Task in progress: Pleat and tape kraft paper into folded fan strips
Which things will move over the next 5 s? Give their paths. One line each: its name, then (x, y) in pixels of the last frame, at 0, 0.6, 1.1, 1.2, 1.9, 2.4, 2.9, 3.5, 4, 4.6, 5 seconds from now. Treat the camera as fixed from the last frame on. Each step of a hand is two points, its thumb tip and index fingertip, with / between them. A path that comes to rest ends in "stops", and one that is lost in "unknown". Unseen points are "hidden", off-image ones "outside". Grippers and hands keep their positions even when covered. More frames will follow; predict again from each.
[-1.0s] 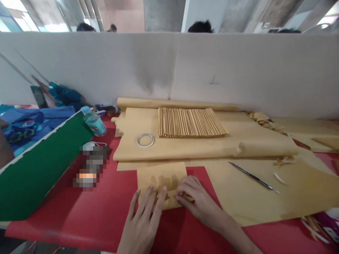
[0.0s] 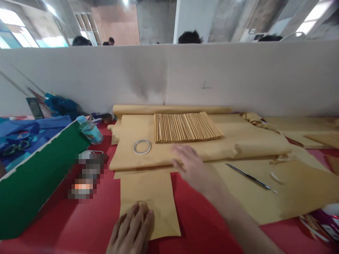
small kraft paper sheet: (148, 205) (169, 200) (167, 195) (167, 195) (167, 196) (168, 195) (167, 195) (167, 196) (167, 196) (168, 198) (167, 195)
left hand: (144, 230)/(152, 214) (159, 232)/(165, 227) (164, 228)/(170, 213) (168, 230)/(172, 213) (168, 233)/(169, 212) (165, 234)/(168, 214) (166, 237)/(169, 215) (165, 238)/(169, 215) (157, 243)/(162, 219) (144, 240)/(151, 225) (147, 227)/(156, 228)
right hand: (173, 161)/(168, 152) (187, 223)/(181, 226) (181, 204)/(182, 208) (182, 203)/(183, 207) (182, 201)/(183, 204) (180, 232)/(171, 214) (186, 231)/(173, 212) (181, 236)/(173, 214) (193, 234)/(181, 212) (195, 225)/(188, 213) (180, 217)/(176, 219)

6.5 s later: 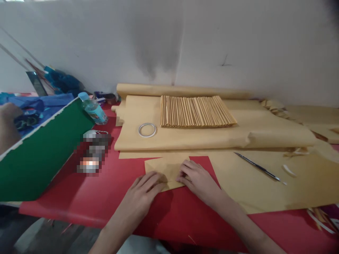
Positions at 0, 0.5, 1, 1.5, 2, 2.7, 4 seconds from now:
small kraft paper sheet: (167, 174) (165, 184) (167, 184) (167, 185) (167, 185) (170, 188) (169, 191)
left hand: (149, 189)/(164, 185) (172, 201)/(175, 198) (173, 201)/(181, 192) (173, 203)/(180, 191) (174, 210)/(180, 187) (173, 210)/(183, 193) (108, 147)/(100, 135)
right hand: (177, 178)/(181, 179) (178, 171)/(184, 165) (185, 167)/(187, 167) (183, 166)/(187, 167) (189, 171)/(184, 172) (192, 191)/(181, 181) (192, 190)/(182, 181)

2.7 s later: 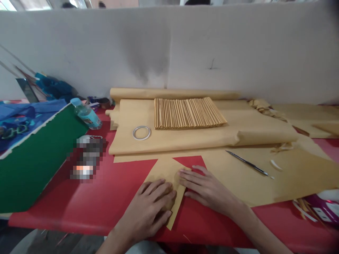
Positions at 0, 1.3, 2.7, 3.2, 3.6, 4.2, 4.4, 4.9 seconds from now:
left hand: (168, 210)/(177, 193) (103, 152)/(94, 140) (174, 213)/(177, 202) (182, 228)/(183, 212) (189, 231)/(187, 212) (190, 233)/(189, 214) stops
right hand: (186, 191)/(175, 181) (187, 190)/(177, 182) (186, 191)/(180, 187) (188, 196)/(180, 192) (185, 175)/(186, 173) (183, 159)/(188, 165) (184, 158)/(187, 165) (184, 173)/(189, 174)

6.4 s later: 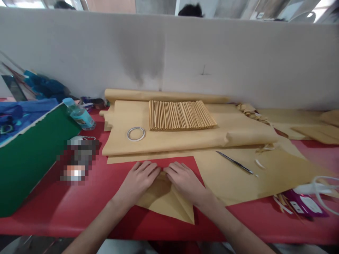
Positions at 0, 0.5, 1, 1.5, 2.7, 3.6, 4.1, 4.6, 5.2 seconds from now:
small kraft paper sheet: (166, 194) (164, 196) (165, 195) (164, 195) (167, 187) stops
left hand: (153, 174)/(158, 170) (150, 178)/(157, 174) (149, 180)/(158, 175) (153, 186)/(158, 179) (156, 173)/(158, 173) (153, 175)/(164, 171) (156, 182)/(162, 177) (157, 189)/(164, 178) (158, 189)/(164, 175)
right hand: (169, 174)/(165, 173) (182, 186)/(170, 179) (181, 189)/(171, 179) (168, 179)/(165, 176) (164, 170)/(164, 170) (187, 172)/(180, 169) (185, 176)/(176, 174) (167, 183)/(164, 176) (168, 182)/(165, 170)

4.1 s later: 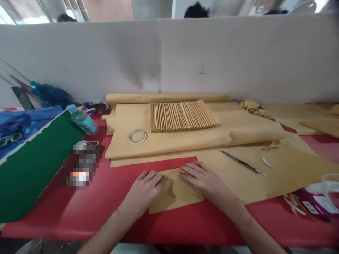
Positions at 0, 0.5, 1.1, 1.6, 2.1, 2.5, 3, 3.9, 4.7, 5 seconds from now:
left hand: (159, 184)/(165, 179) (160, 191)/(167, 180) (162, 191)/(167, 177) (162, 191)/(167, 176) (166, 182)/(167, 171) (147, 182)/(151, 173) (151, 175)/(155, 172) (153, 174)/(156, 179) (156, 184)/(157, 184) (156, 184)/(157, 184)
right hand: (188, 177)/(179, 176) (170, 185)/(167, 178) (171, 184)/(167, 172) (185, 177)/(179, 168) (190, 175)/(186, 169) (192, 176)/(187, 169) (177, 169)/(173, 168) (172, 170)/(171, 174) (189, 173)/(181, 170) (189, 174)/(181, 172)

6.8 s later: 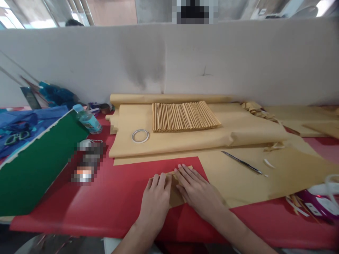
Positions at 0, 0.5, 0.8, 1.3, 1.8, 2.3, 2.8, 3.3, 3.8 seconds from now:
small kraft paper sheet: (176, 188) (178, 188) (176, 190) (175, 190) (173, 191) (171, 200) (173, 192) (173, 189) (173, 183)
left hand: (163, 187)/(169, 176) (161, 187)/(169, 176) (154, 189)/(162, 177) (152, 185)/(155, 182) (157, 176)/(159, 180) (153, 182)/(152, 190) (156, 176)/(159, 180) (164, 170)/(166, 173) (164, 171)/(165, 168)
right hand: (179, 183)/(175, 171) (192, 177)/(184, 167) (196, 176)/(189, 166) (188, 173)/(183, 169) (171, 175)/(171, 177) (172, 181)/(175, 186) (185, 177)/(182, 178) (179, 170)/(176, 171) (176, 169)/(175, 172)

